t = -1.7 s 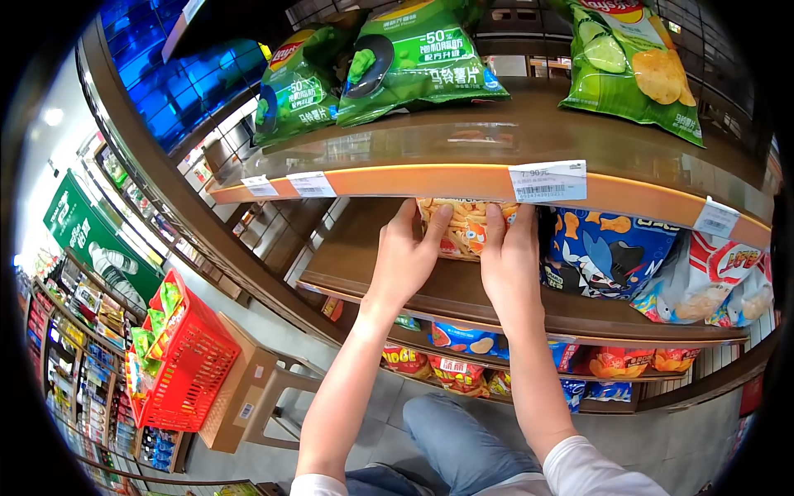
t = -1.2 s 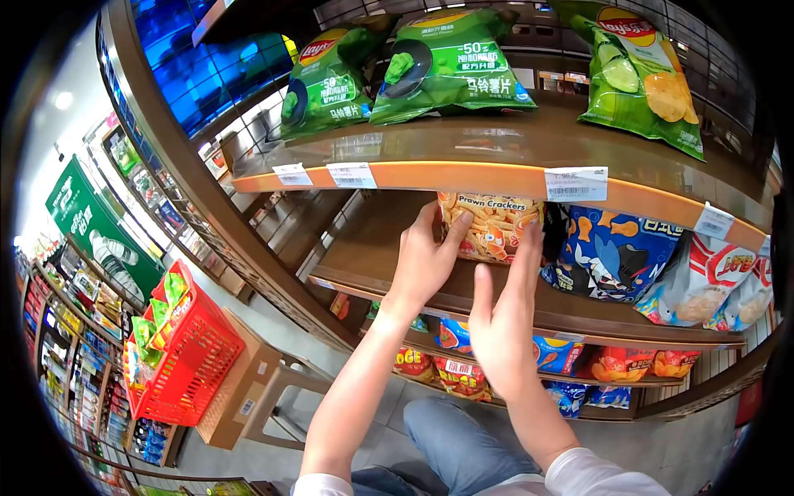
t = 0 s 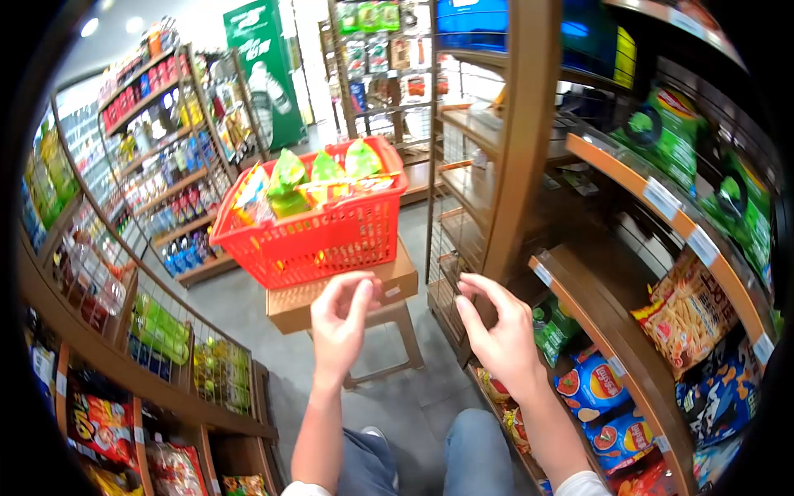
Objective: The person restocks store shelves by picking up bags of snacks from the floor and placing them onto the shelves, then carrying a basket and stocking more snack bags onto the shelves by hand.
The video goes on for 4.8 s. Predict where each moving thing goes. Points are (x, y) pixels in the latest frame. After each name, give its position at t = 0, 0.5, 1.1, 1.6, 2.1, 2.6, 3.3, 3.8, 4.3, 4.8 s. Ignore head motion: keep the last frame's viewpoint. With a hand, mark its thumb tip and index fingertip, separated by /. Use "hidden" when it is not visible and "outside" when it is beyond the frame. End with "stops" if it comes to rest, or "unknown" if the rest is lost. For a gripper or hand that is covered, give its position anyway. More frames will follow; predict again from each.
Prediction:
orange prawn crackers bag: (350, 191) (350, 191) (352, 192) (348, 187) (335, 130) (335, 221) (347, 236) (358, 247) (383, 253) (395, 275)
left hand: (369, 285)/(375, 276) (321, 257)/(323, 252) (322, 272)/(325, 269) (319, 274)/(322, 271) (309, 272)/(313, 268) (269, 286)/(301, 247) (340, 292)/(325, 254) (342, 285)/(337, 259) (368, 299)/(363, 270) (393, 346)/(379, 303)
right hand: (464, 302)/(468, 278) (365, 196)/(364, 182) (379, 176)/(380, 170) (369, 151)/(369, 150) (368, 55)/(371, 55) (331, 117)/(336, 117) (347, 264)/(374, 214) (356, 263)/(378, 235) (389, 281)/(417, 240) (424, 323)/(458, 249)

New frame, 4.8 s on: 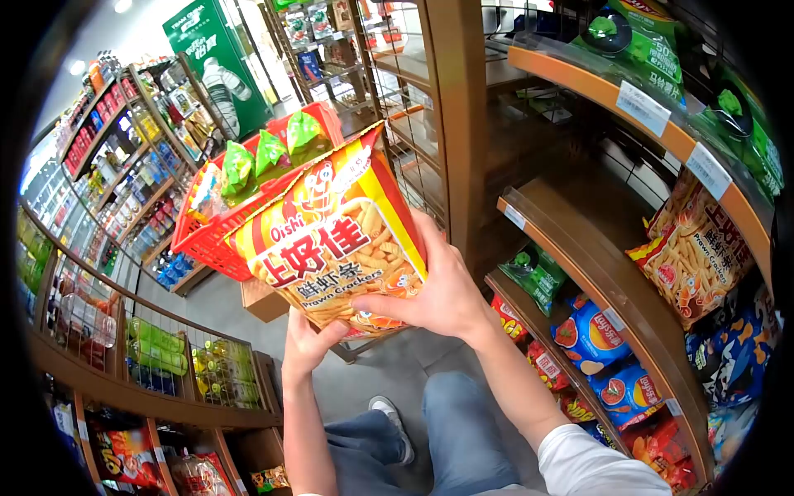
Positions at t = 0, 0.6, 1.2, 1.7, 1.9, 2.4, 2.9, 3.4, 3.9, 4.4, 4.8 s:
orange prawn crackers bag: (335, 248) (444, 274) (615, 326) (689, 297) (696, 290) (697, 281) (695, 278) (694, 275) (688, 283) stops
left hand: (347, 325)/(330, 279) (427, 340)/(407, 295) (546, 331)/(554, 288) (631, 309)/(644, 279) (650, 310)/(658, 275) (668, 267)/(647, 273) (660, 267)/(633, 280) (661, 266)/(632, 282) (647, 250)/(636, 253) (403, 278)/(419, 284) (210, 277)/(222, 273)
right hand: (362, 301)/(393, 207) (452, 338)/(510, 259) (605, 391)/(652, 367) (666, 356)/(691, 338) (670, 341)/(703, 324) (699, 316)/(705, 304) (701, 313)/(702, 307) (702, 317)/(700, 311) (687, 352)/(722, 344) (454, 331)/(459, 330) (290, 265)/(281, 256)

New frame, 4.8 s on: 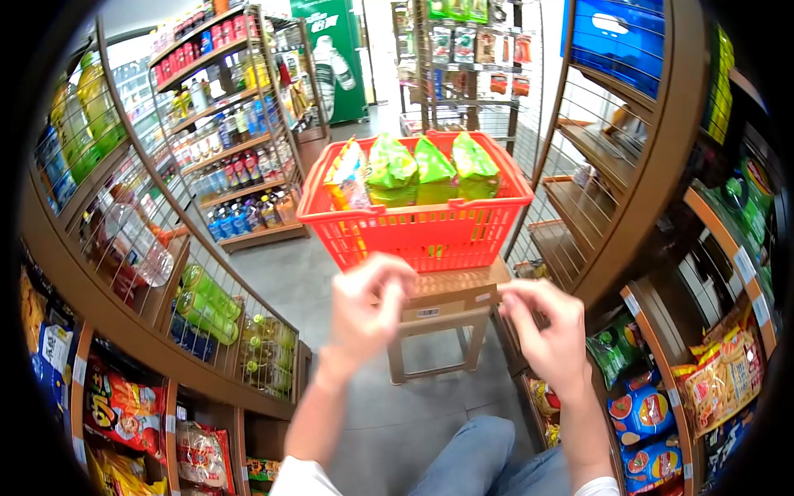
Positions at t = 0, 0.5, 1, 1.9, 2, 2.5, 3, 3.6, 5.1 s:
orange prawn crackers bag: (347, 176) (347, 176) (342, 175) (500, 147) (565, 216) (644, 368) (645, 410) (631, 446) (616, 479)
left hand: (391, 278)/(412, 279) (336, 187)/(320, 179) (329, 179)/(319, 179) (558, 250)/(564, 235) (570, 277)/(575, 252) (623, 383)/(629, 340) (606, 439)/(616, 380) (587, 477)/(615, 447) (559, 494)/(590, 465)
right hand: (512, 300)/(507, 289) (344, 215)/(359, 215) (344, 213)/(360, 216) (467, 225)/(529, 193) (538, 263)/(580, 235) (650, 402)/(670, 371) (629, 451)/(659, 425) unknown

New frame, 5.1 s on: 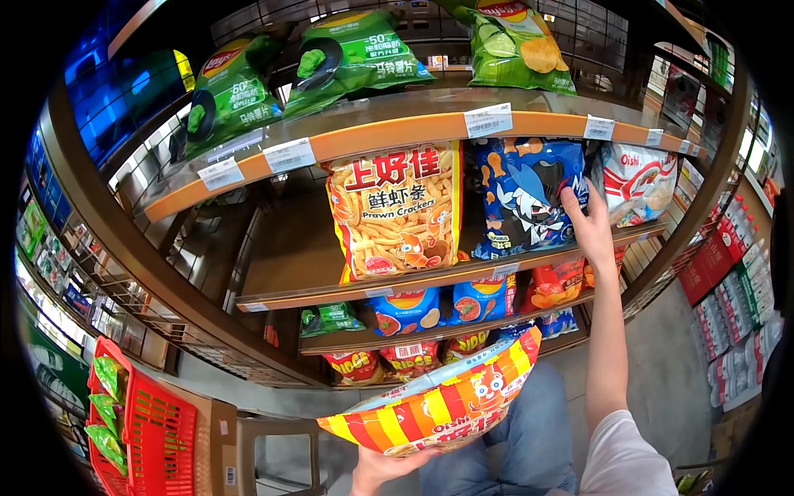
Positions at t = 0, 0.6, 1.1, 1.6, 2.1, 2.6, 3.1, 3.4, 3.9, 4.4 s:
orange prawn crackers bag: (440, 399) (441, 383) (385, 296) (416, 291) (571, 230) (560, 185) (527, 181) (526, 179) (540, 141) hidden
blue and white shark snack bag: (531, 196) (547, 194) (557, 208) (585, 313) (629, 346) (606, 354) (604, 291) (602, 270) (593, 234) (539, 188)
left hand: (433, 452)/(411, 417) (438, 438)/(415, 403) (404, 364)/(356, 327) (423, 361)/(376, 319) (522, 303)/(494, 243) (529, 219)/(505, 197) (499, 179)/(462, 172) (492, 175)/(462, 173) (531, 296)/(499, 235) (507, 240)/(498, 225)
right hand: (561, 191)/(563, 181) (563, 229)/(567, 206) (576, 230)/(578, 216) (611, 280)/(618, 258) (639, 354)/(651, 328) (616, 369)/(630, 337) (605, 319)/(618, 293) (603, 313)/(614, 286) (603, 293)/(617, 269) (561, 232)/(572, 202)

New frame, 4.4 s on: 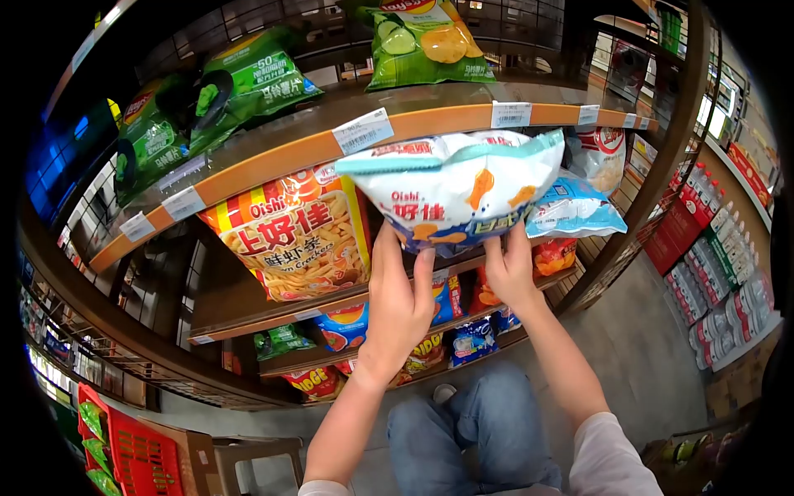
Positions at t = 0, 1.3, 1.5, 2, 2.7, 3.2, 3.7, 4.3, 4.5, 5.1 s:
blue and white shark snack bag: (457, 188) (437, 198) stops
white, red and light blue snack bag: (573, 208) (576, 204) (585, 189) (565, 165) (555, 168) (554, 180) stops
left hand: (421, 251)/(411, 235) (548, 234)/(543, 197) (563, 211)/(543, 178) (567, 197)/(525, 155) (548, 193)/(502, 171) (418, 353)/(436, 334) (246, 465)/(261, 453) unknown
right hand: (489, 231)/(500, 197) (603, 231)/(615, 202) (613, 198)/(616, 180) (591, 126)/(590, 134) (581, 178)/(586, 166) (524, 316)/(516, 307) (262, 430)/(254, 426) unknown

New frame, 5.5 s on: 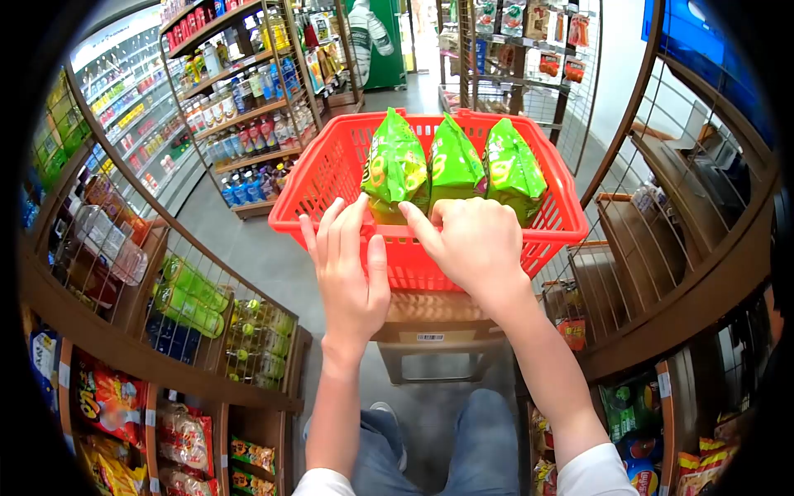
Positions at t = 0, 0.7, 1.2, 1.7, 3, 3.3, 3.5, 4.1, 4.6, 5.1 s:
green onion rings bag: (395, 166) (385, 166) (395, 114) (554, 311) (637, 390) (633, 471) (694, 428) (729, 364) (736, 356) (733, 370)
left hand: (378, 235)/(371, 200) (351, 249)/(349, 222) (343, 251)/(338, 225) (369, 327)/(401, 233) (563, 423)/(577, 367) (622, 418)/(643, 383) (671, 402)/(695, 378) (714, 367)/(721, 350) (722, 355)/(724, 332) (730, 364)/(730, 334)
right hand: (412, 214)/(447, 228) (399, 184)/(410, 183) (445, 70)/(452, 94) (686, 240)/(660, 257) (620, 460)/(668, 409) (632, 487)/(686, 439) (693, 446)/(727, 422) (701, 401)/(705, 387) (723, 385)/(727, 394) (722, 389)/(725, 398)

